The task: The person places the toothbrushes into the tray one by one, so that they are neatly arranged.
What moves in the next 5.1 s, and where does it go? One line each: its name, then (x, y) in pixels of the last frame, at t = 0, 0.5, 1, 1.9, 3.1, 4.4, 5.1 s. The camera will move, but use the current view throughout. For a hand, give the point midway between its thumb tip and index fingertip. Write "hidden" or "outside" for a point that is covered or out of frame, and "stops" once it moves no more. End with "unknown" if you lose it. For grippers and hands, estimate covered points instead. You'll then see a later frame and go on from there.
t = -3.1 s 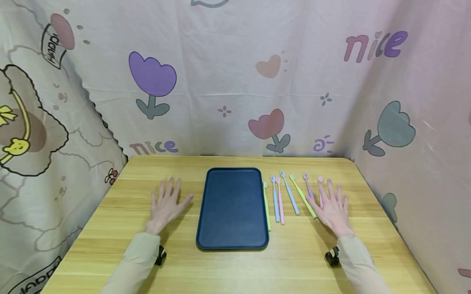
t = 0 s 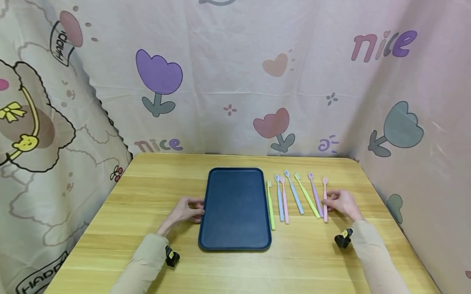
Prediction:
pink toothbrush: (325, 200) (327, 200) (324, 197) (295, 193) (251, 198) (227, 200) (221, 204)
right hand: (323, 200) (324, 201) (321, 197) (291, 193) (246, 200) (221, 202) (214, 205)

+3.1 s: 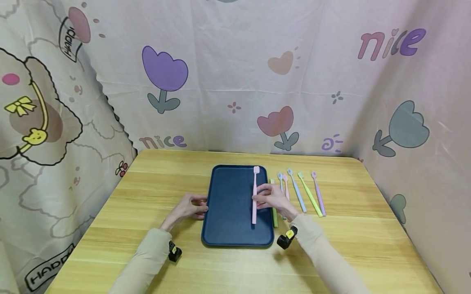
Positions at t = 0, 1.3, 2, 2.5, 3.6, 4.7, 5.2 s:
pink toothbrush: (255, 195) (231, 197) (224, 201) (223, 200) (220, 199) stops
right hand: (250, 197) (224, 199) (218, 201) (218, 202) (214, 201) (252, 197) (311, 194)

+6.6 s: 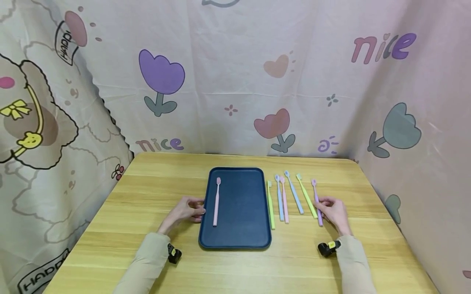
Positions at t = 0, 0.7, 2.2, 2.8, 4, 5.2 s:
purple toothbrush: (317, 203) (319, 204) (268, 195) (250, 197) (236, 200) (229, 203)
right hand: (313, 203) (315, 205) (262, 200) (245, 201) (230, 203) (222, 206)

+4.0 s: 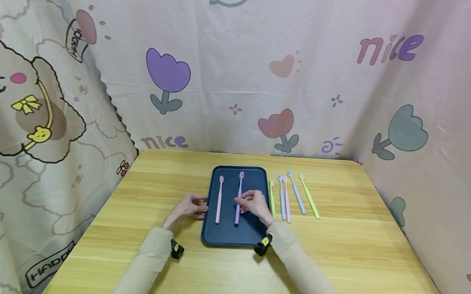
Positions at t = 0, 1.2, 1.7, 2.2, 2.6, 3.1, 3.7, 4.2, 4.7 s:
purple toothbrush: (239, 198) (231, 201) (228, 201) stops
right hand: (232, 202) (225, 204) (222, 205) (221, 205) (221, 206) (220, 206) (219, 206) (223, 205) (260, 197)

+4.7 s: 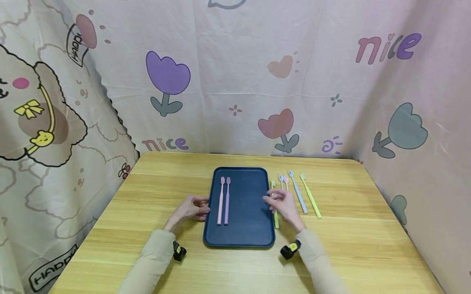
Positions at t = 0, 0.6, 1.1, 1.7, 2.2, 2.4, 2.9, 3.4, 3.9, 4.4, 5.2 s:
lime green toothbrush: (311, 196) (311, 195) (311, 197) (308, 202) (309, 201) (311, 200) (303, 196) (286, 197) (269, 198) (258, 199) (245, 200)
right hand: (261, 197) (312, 197) (310, 200) (305, 206) (306, 207) (307, 206) (299, 203) (282, 204) (264, 205) (252, 205) (239, 206)

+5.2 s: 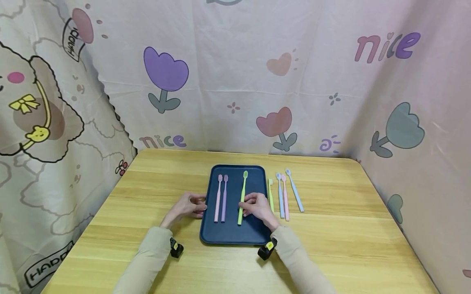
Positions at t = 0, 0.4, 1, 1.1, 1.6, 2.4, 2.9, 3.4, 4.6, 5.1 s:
lime green toothbrush: (242, 198) (239, 198) (234, 199) stops
right hand: (236, 205) (233, 205) (228, 205) (227, 205) (228, 203) (225, 203) (224, 203) (225, 203) (294, 193) (294, 197)

